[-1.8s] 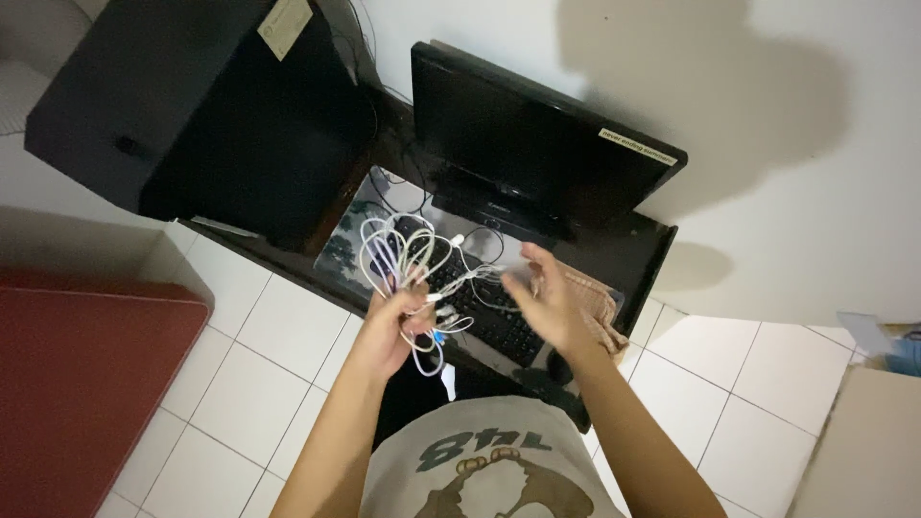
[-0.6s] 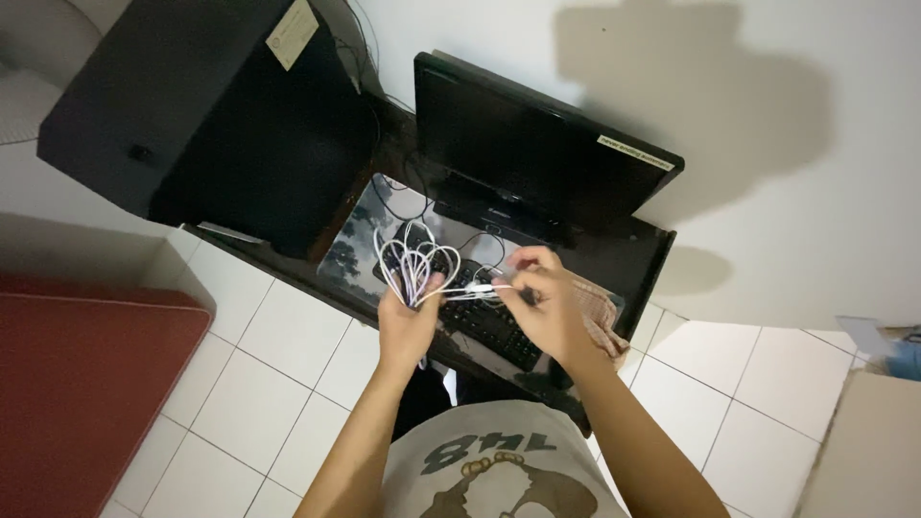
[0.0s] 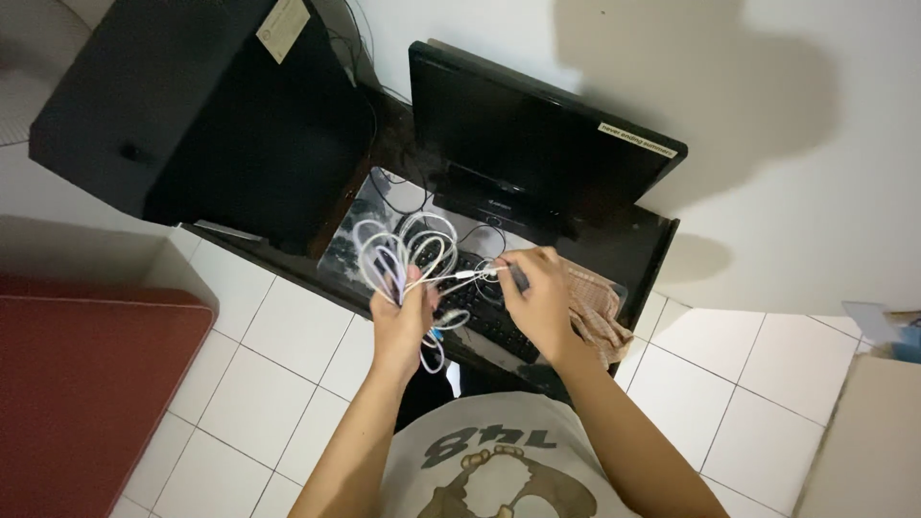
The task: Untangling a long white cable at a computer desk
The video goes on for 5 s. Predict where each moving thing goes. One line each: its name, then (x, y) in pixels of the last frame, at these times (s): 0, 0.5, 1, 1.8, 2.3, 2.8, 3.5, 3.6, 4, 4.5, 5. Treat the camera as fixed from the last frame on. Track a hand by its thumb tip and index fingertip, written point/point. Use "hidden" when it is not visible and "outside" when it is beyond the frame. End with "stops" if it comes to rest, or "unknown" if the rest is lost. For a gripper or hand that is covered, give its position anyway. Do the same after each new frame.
bundle of white cables: (414, 273) (395, 275) (406, 277) (441, 285) (433, 286) (436, 288) (412, 281) (407, 280) (440, 285) (438, 284) (389, 279)
left hand: (416, 260)/(437, 297) (382, 256)/(404, 279) (430, 276)/(416, 277) (465, 296)/(462, 290) (449, 286)/(450, 291) (459, 288)/(458, 297) (441, 284)/(424, 277) (448, 288)/(430, 280) (480, 295)/(467, 285) (473, 299)/(463, 289) (373, 258)/(387, 267)
right hand: (498, 262)/(498, 264) (488, 273)/(495, 276) (514, 269)/(503, 267) (495, 286)/(491, 267) (506, 290)/(516, 253) (490, 295)/(485, 309) (509, 281)/(507, 275) (502, 286)/(499, 269) (481, 299)/(475, 289) (499, 289)/(494, 301) (531, 291)/(540, 292)

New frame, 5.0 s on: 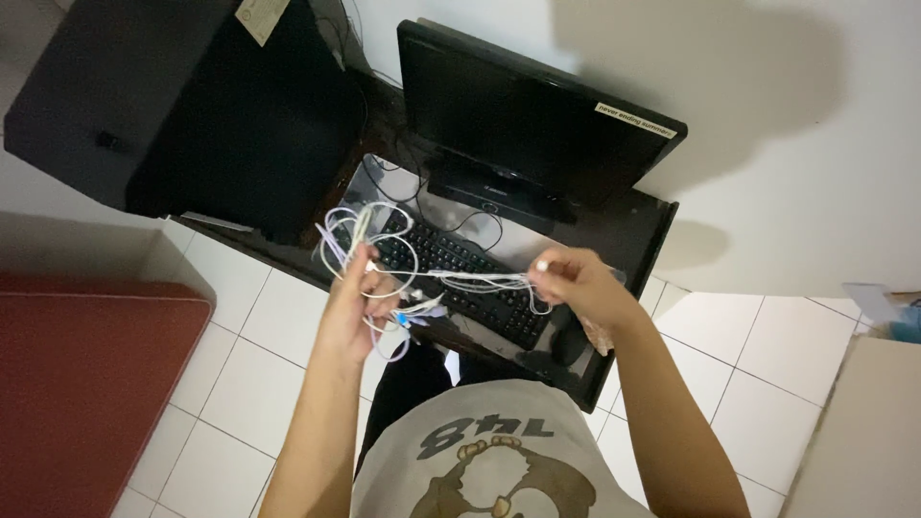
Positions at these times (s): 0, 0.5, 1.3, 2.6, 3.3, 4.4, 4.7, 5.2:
bundle of white cables: (381, 268) (340, 267) (331, 300) (65, 500) outside outside outside outside
left hand: (365, 247)/(379, 256) (342, 252)/(351, 273) (362, 290)/(362, 294) (75, 459)/(96, 462) (19, 398)/(27, 401) outside outside outside
right hand: (527, 278)/(536, 279) (558, 228)/(561, 250) (453, 253)/(462, 276) (122, 415)/(124, 351) (77, 316)/(81, 307) outside outside outside

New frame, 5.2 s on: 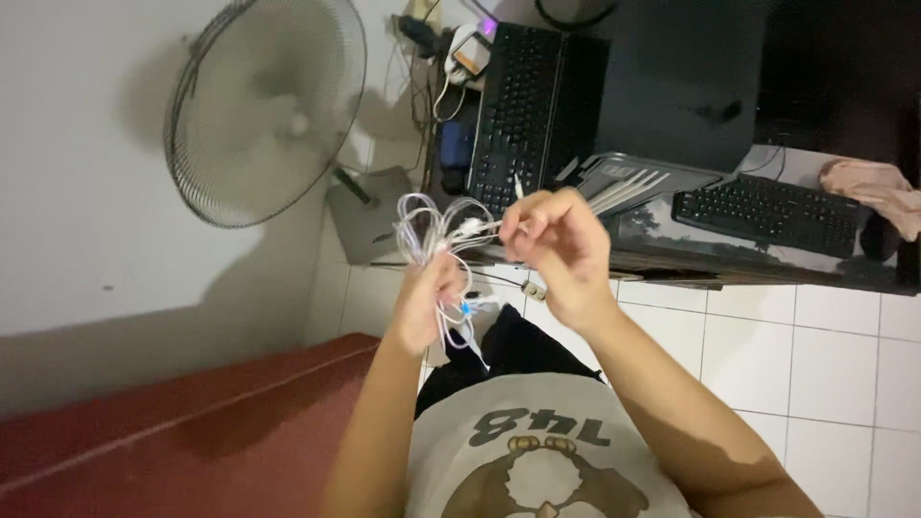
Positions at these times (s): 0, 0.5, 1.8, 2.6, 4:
bundle of white cables: (446, 250) (468, 178) (530, 46) (532, 69) (603, 96)
left hand: (453, 249)/(448, 268) (453, 154)/(454, 200) (541, 94)/(529, 69) (513, 114)/(519, 98) (639, 262)/(656, 225)
right hand: (521, 238)/(538, 234) (516, 241)/(533, 231) (521, 103)/(510, 117) (485, 156)/(507, 125) (661, 288)/(683, 257)

